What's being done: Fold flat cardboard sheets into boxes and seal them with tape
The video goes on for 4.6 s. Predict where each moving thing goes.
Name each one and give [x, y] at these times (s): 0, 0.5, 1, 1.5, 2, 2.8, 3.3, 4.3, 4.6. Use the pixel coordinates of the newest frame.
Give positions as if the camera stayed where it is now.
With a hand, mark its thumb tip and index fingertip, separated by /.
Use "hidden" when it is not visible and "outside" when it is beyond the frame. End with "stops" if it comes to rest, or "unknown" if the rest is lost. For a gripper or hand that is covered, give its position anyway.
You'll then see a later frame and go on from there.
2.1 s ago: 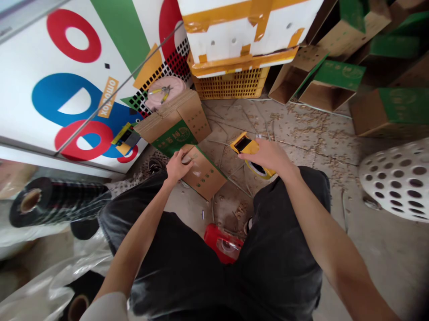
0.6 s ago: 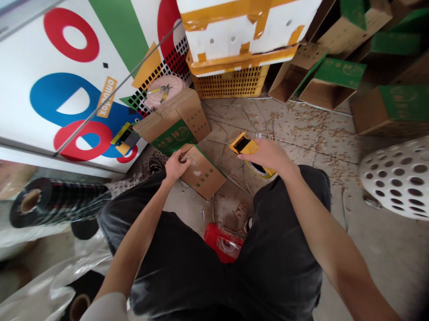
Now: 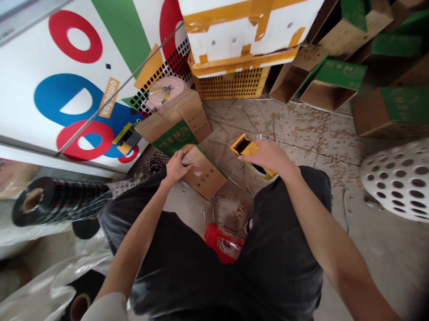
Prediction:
small brown and green cardboard box: [203, 173] [203, 173] [203, 174] [203, 173] [203, 173] [203, 175] [203, 177] [211, 187] [209, 187]
left hand: [194, 163]/[188, 152] [191, 159]/[187, 152] [188, 159]/[188, 152] [193, 161]/[188, 151] [189, 157]/[188, 152] unknown

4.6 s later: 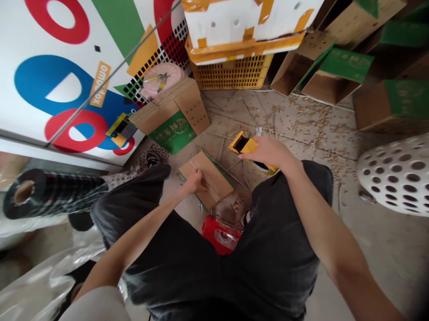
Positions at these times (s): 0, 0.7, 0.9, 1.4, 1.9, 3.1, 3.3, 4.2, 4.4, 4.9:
yellow tape dispenser: [252, 152] [237, 162] [227, 172] [223, 177] [223, 178] [219, 177] [219, 177] [220, 173] [221, 172] [235, 147]
left hand: [206, 192]/[202, 179] [206, 190]/[204, 183] [206, 187]/[203, 185] [202, 181]/[202, 185] [203, 180]/[203, 181] [203, 183]/[204, 184] [207, 191]/[206, 192] [199, 175]/[189, 159] [202, 179]/[192, 160] [196, 163]/[194, 162]
right hand: [239, 156]/[252, 149] [226, 162]/[241, 154] [215, 171]/[227, 167] [212, 176]/[223, 172] [213, 177]/[223, 173] [210, 175]/[221, 171] [211, 175]/[222, 171] [210, 171]/[223, 168] [210, 169]/[224, 166] [225, 138]/[240, 139]

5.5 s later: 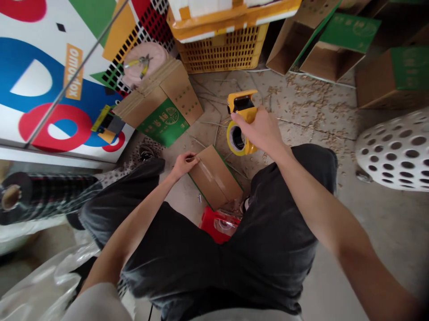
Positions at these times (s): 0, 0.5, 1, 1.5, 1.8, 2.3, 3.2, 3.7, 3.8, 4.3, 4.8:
small brown and green cardboard box: [214, 177] [217, 180] [218, 180] [218, 179] [218, 179] [217, 180] [218, 179] [219, 180] [219, 180] [223, 188] [223, 191]
yellow tape dispenser: [242, 123] [241, 124] [240, 125] [240, 126] [240, 126] [239, 127] [238, 129] stops
left hand: [199, 159]/[198, 157] [199, 156]/[201, 158] [200, 161]/[202, 157] [199, 162]/[203, 157] [199, 162]/[203, 157] [201, 158]/[202, 159] [214, 172]/[205, 152] [211, 173]/[208, 153] [208, 168]/[206, 154] [219, 182]/[216, 163] [217, 172]/[218, 169]
right hand: [234, 113]/[249, 112] [232, 115]/[247, 113] [230, 117]/[247, 115] [229, 118]/[246, 116] [228, 118]/[245, 116] [227, 120]/[245, 116] [227, 121]/[244, 116] [226, 123]/[244, 116] [226, 123]/[244, 117] [227, 124]/[244, 118] [226, 126]/[242, 120]

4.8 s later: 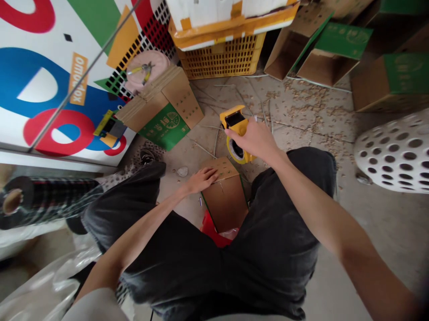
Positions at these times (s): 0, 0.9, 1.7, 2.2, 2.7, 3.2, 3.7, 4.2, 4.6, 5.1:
yellow tape dispenser: [237, 135] [230, 144] [232, 150] [232, 150] [231, 150] [231, 150] [226, 153] [233, 148] [238, 143] [238, 143]
left hand: [217, 175]/[219, 172] [222, 166]/[223, 164] [216, 171]/[226, 170] [220, 171]/[228, 167] [222, 171]/[228, 164] [220, 168]/[224, 161] [230, 183]/[233, 175] [226, 184]/[235, 185] [227, 184]/[231, 185] [228, 190]/[230, 190]
right hand: [226, 130]/[242, 124] [219, 141]/[236, 136] [221, 146]/[236, 144] [221, 146]/[235, 144] [221, 147]/[234, 144] [220, 147]/[233, 144] [218, 150]/[231, 147] unknown

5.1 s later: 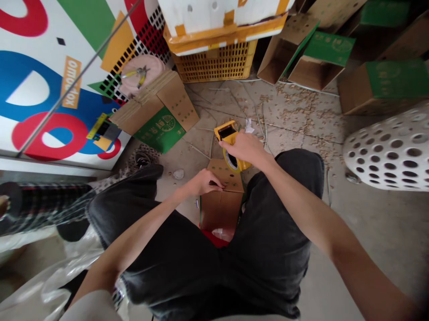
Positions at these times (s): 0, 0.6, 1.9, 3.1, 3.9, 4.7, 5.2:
left hand: [223, 191]/[225, 191] [220, 191]/[225, 192] [218, 188]/[223, 194] [210, 176]/[217, 178] [209, 179]/[213, 163] [210, 178]/[214, 171] [210, 178]/[216, 173]

